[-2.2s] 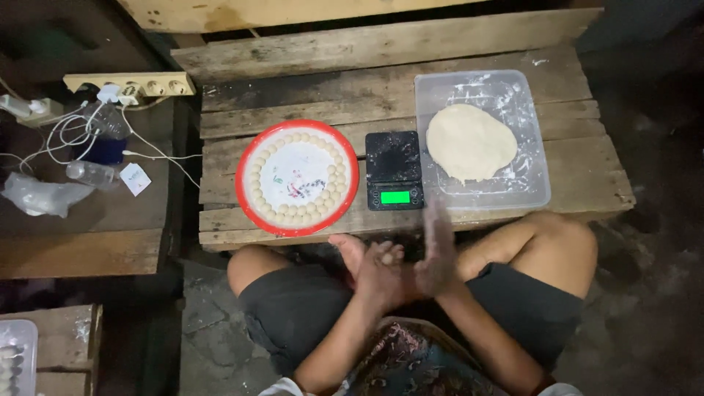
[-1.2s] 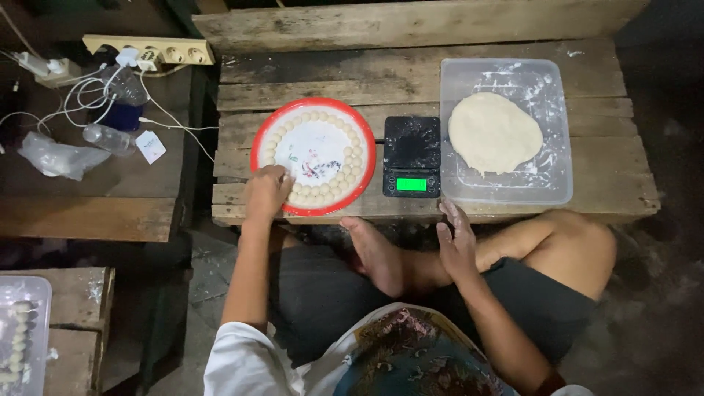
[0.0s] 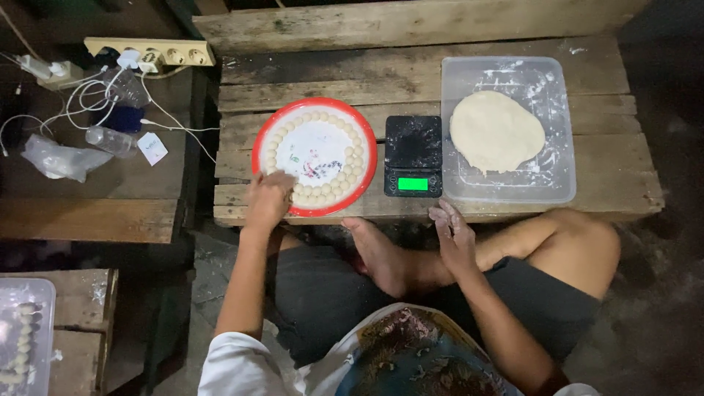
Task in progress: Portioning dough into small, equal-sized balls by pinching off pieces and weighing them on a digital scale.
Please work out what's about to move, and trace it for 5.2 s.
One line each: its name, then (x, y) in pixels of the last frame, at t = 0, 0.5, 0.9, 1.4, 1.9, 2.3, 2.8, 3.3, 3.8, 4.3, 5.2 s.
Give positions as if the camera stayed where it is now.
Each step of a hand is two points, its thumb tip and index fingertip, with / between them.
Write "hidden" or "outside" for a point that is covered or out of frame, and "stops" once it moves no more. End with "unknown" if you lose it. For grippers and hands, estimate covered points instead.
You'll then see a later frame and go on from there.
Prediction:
small dough portion: hidden hidden hidden hidden hidden hidden hidden (515, 177) (449, 200) (435, 205) (429, 208)
left hand: (290, 192)/(292, 184) (298, 191)/(296, 179) (396, 209)/(394, 216) (492, 212)/(486, 207) (491, 202)/(487, 197) (497, 209)/(491, 194) (495, 204)/(491, 197) (493, 201)/(489, 198) (457, 202)/(456, 207) (436, 211)/(435, 218) (427, 212)/(426, 210)
right hand: (441, 220)/(443, 199) (432, 221)/(436, 204) (467, 209)/(475, 193) (495, 177)/(504, 161) (508, 175)/(513, 163) (503, 180)/(508, 176) (507, 175)/(513, 171) (523, 185)/(523, 181) (458, 211)/(463, 187) (441, 210)/(453, 192) (436, 213)/(437, 203)

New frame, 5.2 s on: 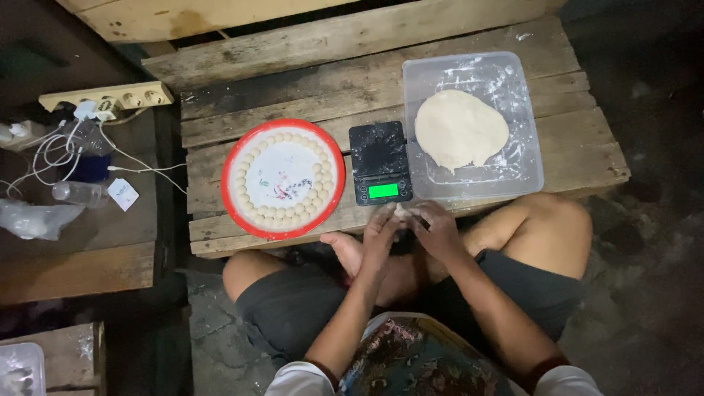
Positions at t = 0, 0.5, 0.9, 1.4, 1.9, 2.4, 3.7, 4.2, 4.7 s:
small dough portion: (400, 213) (398, 220) (394, 223) (394, 227) (391, 226) (393, 228) (381, 157) stops
left hand: (399, 218)/(398, 216) (405, 224)/(396, 231) (397, 224)/(390, 232) (400, 233)/(400, 219) (388, 221)/(382, 237) (392, 231)/(386, 229) (401, 235)/(405, 237) (395, 232)/(403, 233) (398, 233)/(403, 232)
right hand: (407, 217)/(407, 207) (403, 217)/(399, 213) (400, 221)/(398, 211) (397, 225)/(400, 220) (393, 229)/(395, 217) (394, 229)/(398, 225) (467, 188)/(471, 177) (459, 187)/(464, 175) (401, 162)/(407, 156)

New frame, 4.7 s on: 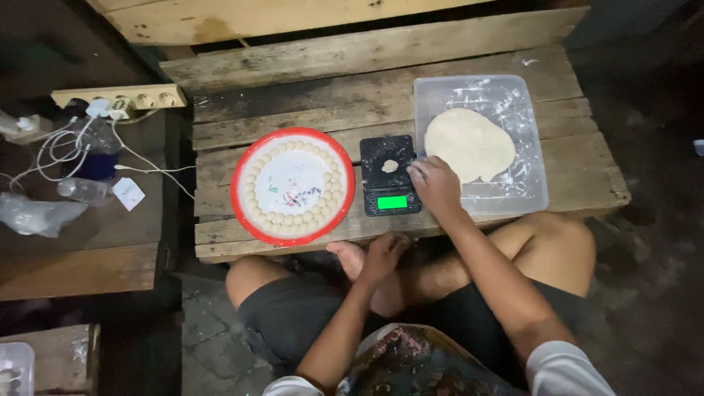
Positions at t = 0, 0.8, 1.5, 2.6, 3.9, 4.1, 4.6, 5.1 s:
small dough portion: (389, 166) (389, 231) (362, 221) (396, 166) stops
left hand: (404, 241)/(408, 240) (391, 234)/(391, 233) (364, 220)/(360, 223) (374, 243)/(376, 246) (374, 227)/(370, 235) (376, 227)/(371, 234) (377, 225)/(369, 218) (373, 217)/(368, 225)
right hand: (408, 171)/(414, 165) (396, 235)/(396, 229) (463, 172)/(469, 171) (452, 185)/(461, 186) (461, 190)/(459, 193) (457, 186)/(458, 184) (399, 174)/(400, 158) (391, 170)/(390, 163)

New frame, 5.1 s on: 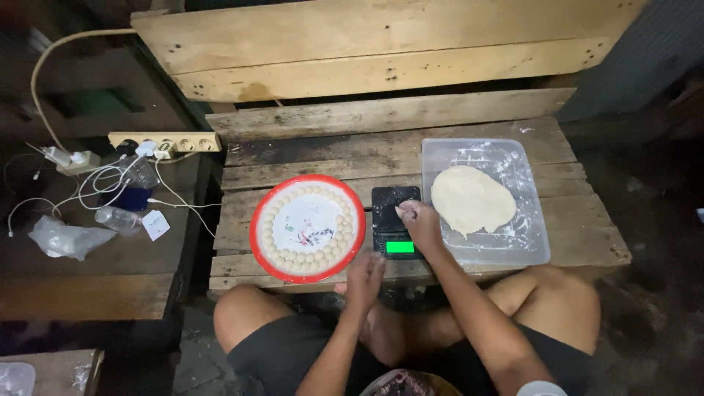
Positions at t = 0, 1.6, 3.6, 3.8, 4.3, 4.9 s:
left hand: (380, 258)/(375, 265) (406, 294)/(420, 267) (420, 311)/(432, 295) (414, 304)/(431, 291) (404, 296)/(425, 280) (402, 303)/(420, 292)
right hand: (399, 218)/(398, 211) (414, 307)/(457, 269) (424, 315)/(444, 273) (406, 345)/(407, 297) (413, 314)/(430, 265) (424, 304)/(434, 276)

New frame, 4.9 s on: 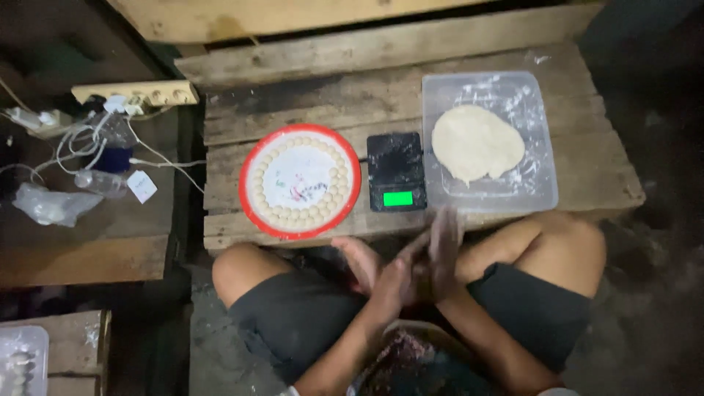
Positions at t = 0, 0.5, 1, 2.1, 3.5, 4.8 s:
small dough portion: hidden (346, 224) (326, 161) hidden hidden hidden
left hand: (396, 262)/(415, 250) (355, 223)/(353, 212) (329, 168)/(324, 163) (424, 248)/(423, 245) (461, 250)/(472, 215) (458, 241)/(472, 215)
right hand: (419, 262)/(430, 233) (434, 240)/(453, 201) (441, 218)/(455, 193) (480, 197)/(487, 176) (473, 184)/(476, 184) (474, 193)/(476, 187)

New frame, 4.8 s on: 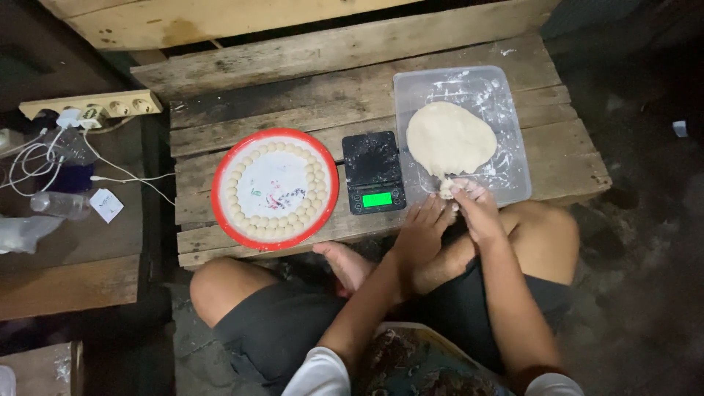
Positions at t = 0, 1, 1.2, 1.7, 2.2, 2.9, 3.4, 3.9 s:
small ragged dough piece: (447, 189) (391, 224) (387, 225) (369, 186) (382, 161) (375, 163) stops
left hand: (438, 235)/(450, 208) (399, 229)/(400, 240) (397, 222)/(397, 240) (372, 185)/(375, 193) (381, 159)/(375, 159) (355, 233)/(358, 239) (358, 224)/(361, 230) (381, 230)/(378, 237)
right hand: (450, 187)/(452, 180) (392, 224)/(389, 213) (394, 227)/(392, 220) (428, 196)/(424, 197) (457, 184)/(437, 190) (439, 189)/(438, 192) (452, 185)/(445, 187) (436, 172)/(436, 173)

